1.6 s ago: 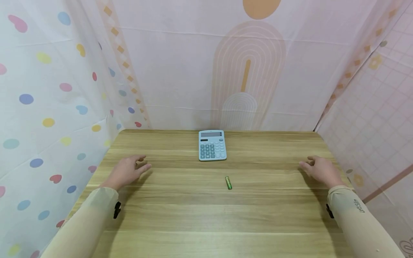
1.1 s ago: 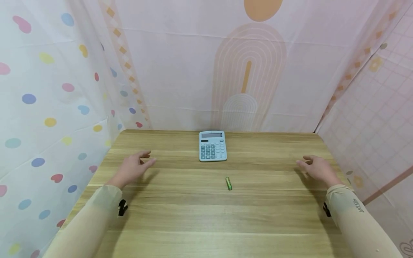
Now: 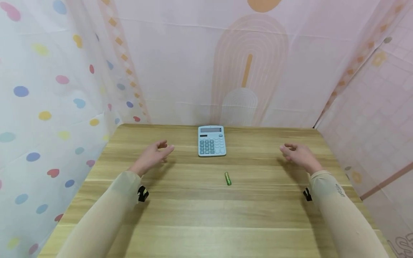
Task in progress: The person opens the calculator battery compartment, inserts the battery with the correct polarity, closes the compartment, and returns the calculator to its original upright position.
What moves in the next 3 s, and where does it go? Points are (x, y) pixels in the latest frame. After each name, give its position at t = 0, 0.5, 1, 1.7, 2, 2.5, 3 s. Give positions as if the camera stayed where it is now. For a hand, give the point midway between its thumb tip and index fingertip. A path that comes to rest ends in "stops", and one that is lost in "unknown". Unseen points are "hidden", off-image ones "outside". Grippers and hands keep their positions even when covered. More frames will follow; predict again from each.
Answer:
left hand: (162, 143) (167, 141) (171, 140) (175, 135) (177, 136) (180, 136) (186, 135)
right hand: (272, 144) (267, 140) (263, 138) (257, 132) (252, 130) (245, 129) (236, 128)

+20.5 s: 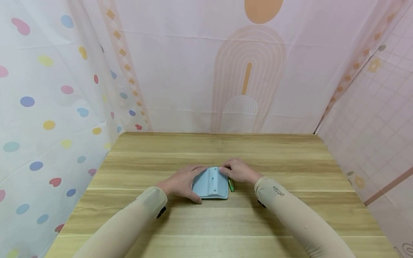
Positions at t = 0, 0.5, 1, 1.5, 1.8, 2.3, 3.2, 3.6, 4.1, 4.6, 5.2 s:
right hand: (211, 168) (210, 168) (210, 169) (209, 169) (209, 169) (209, 170) (208, 170) (208, 170) (208, 171) (208, 171) (204, 176)

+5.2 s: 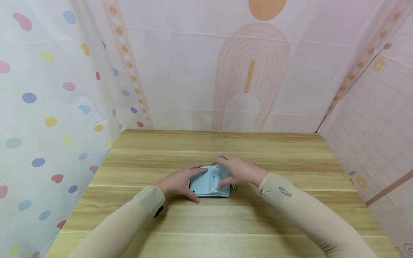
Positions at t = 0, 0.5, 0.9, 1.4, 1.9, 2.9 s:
right hand: (205, 175) (204, 184) stops

